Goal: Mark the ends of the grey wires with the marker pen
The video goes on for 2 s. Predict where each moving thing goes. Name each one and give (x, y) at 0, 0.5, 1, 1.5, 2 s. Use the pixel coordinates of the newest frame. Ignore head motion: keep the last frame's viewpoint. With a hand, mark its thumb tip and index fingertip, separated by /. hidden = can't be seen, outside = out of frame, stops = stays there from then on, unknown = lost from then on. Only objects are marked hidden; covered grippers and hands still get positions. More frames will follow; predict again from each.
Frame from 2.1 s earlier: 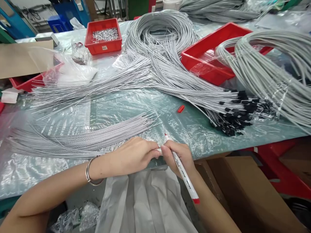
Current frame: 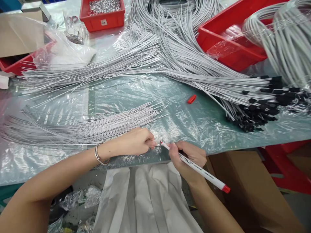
white marker pen with red end: (195, 167) (196, 168) (197, 168) (197, 167) (210, 163)
right hand: (172, 144)/(174, 157) (171, 145)/(175, 160) (171, 146)/(175, 160) (171, 146)/(174, 158) (185, 141)/(178, 146)

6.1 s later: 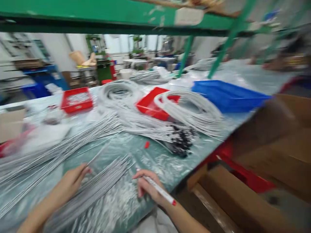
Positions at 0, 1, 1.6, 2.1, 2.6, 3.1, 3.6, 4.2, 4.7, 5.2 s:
white marker pen with red end: (156, 188) (152, 190) (154, 196) (159, 202) (157, 206) (154, 209) (145, 221) (161, 205) (158, 211) (153, 228)
right hand: (138, 180)/(131, 180) (135, 174)/(133, 173) (135, 178)/(128, 162) (132, 197)/(145, 210) (131, 196)/(145, 211) (138, 190)/(135, 171) (133, 196)/(132, 177) (136, 196)/(147, 206) (133, 197)/(145, 209) (138, 197)/(131, 182)

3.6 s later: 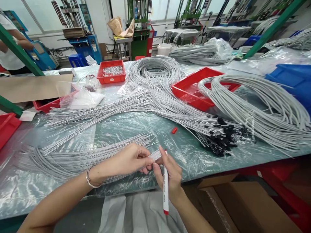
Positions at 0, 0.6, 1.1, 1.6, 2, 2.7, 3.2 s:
white marker pen with red end: (166, 184) (183, 180) (179, 183) (172, 193) (174, 189) (189, 178) (186, 178)
small bunch of grey wires: (100, 178) (102, 181) (98, 181) (103, 183) (106, 181) (111, 176) (111, 177)
left hand: (157, 162)/(151, 170) (160, 170)/(152, 180) (160, 171)/(153, 180) (160, 162)/(155, 173) (163, 160)/(156, 170) (164, 166)/(154, 173) (162, 166)/(155, 174)
right hand: (155, 163)/(162, 147) (158, 164)/(166, 176) (156, 164)/(164, 177) (159, 166)/(158, 151) (162, 166)/(161, 150) (169, 162)/(171, 172) (167, 162)/(168, 170)

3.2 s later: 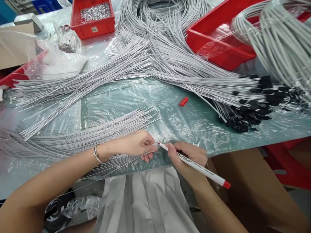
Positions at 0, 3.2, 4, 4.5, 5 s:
white marker pen with red end: (194, 165) (181, 149) (190, 167) (179, 167) (230, 205)
small bunch of grey wires: (97, 168) (75, 83) hidden hidden hidden
small bunch of grey wires: hidden hidden (60, 139) (71, 167) (70, 170)
left hand: (163, 149)/(154, 158) (95, 76)/(96, 75) (101, 117)/(104, 126) (147, 160)/(139, 164) (157, 163)/(144, 172)
right hand: (169, 145)/(170, 154) (169, 142)/(162, 144) (168, 142)/(162, 145) (154, 137)/(141, 141) (188, 164)/(170, 121)

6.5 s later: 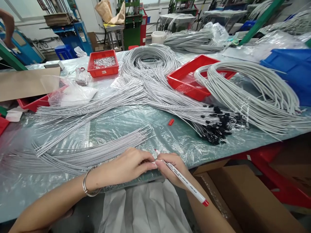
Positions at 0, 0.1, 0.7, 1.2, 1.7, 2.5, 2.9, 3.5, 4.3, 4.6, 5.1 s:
white marker pen with red end: (182, 177) (180, 177) (177, 186) (184, 177) (181, 178) (186, 173) (182, 173) (184, 175) (180, 175) (164, 187) (163, 160)
small bunch of grey wires: (87, 172) (87, 173) (84, 173) (85, 172) (89, 171) (93, 164) (95, 165) (93, 165) (119, 177) (115, 174) (71, 131)
left hand: (159, 166)/(153, 172) (158, 167)/(150, 175) (157, 155)/(151, 167) (160, 160)/(155, 171) (159, 169)/(155, 176) (157, 162)/(149, 169) (157, 162)/(150, 170) (156, 162)/(149, 170) (178, 176)/(189, 192) (173, 179)/(167, 160) (83, 131)/(93, 131)
right hand: (155, 161)/(164, 173) (155, 161)/(164, 173) (161, 159)/(159, 143) (163, 159)/(160, 160) (157, 162)/(165, 170) (165, 157)/(164, 162) (162, 157)/(165, 166) (164, 158)/(168, 170) (145, 170)/(148, 181) (145, 165)/(146, 179) (150, 154)/(145, 150)

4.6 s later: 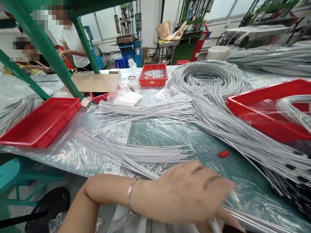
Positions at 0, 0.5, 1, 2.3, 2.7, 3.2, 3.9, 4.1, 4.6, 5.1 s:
white marker pen with red end: (214, 224) (211, 190) (212, 188) (227, 212) (226, 211) (217, 201) outside outside outside (233, 228)
small bunch of grey wires: (153, 176) (126, 123) (142, 107) hidden hidden hidden hidden hidden hidden hidden
small bunch of grey wires: hidden hidden hidden (130, 145) (126, 142) (137, 167) (131, 171) (130, 173) (129, 172) (126, 171)
left hand: (239, 221)/(225, 194) (134, 126)/(141, 129) (153, 109)/(152, 107) (145, 148)/(141, 147) (149, 140)/(143, 145) (181, 186)/(177, 188) (201, 195)/(184, 202) (200, 192)/(185, 203) (199, 196)/(185, 203) (203, 202)/(188, 204)
right hand: (190, 185)/(185, 200) (196, 175)/(187, 168) (198, 173)/(187, 168) (199, 182)/(191, 174) (200, 181)/(191, 174) (194, 168)/(180, 172) (248, 205)/(235, 175) (236, 215)/(222, 203) (208, 192)/(211, 212) (196, 187)/(203, 207)

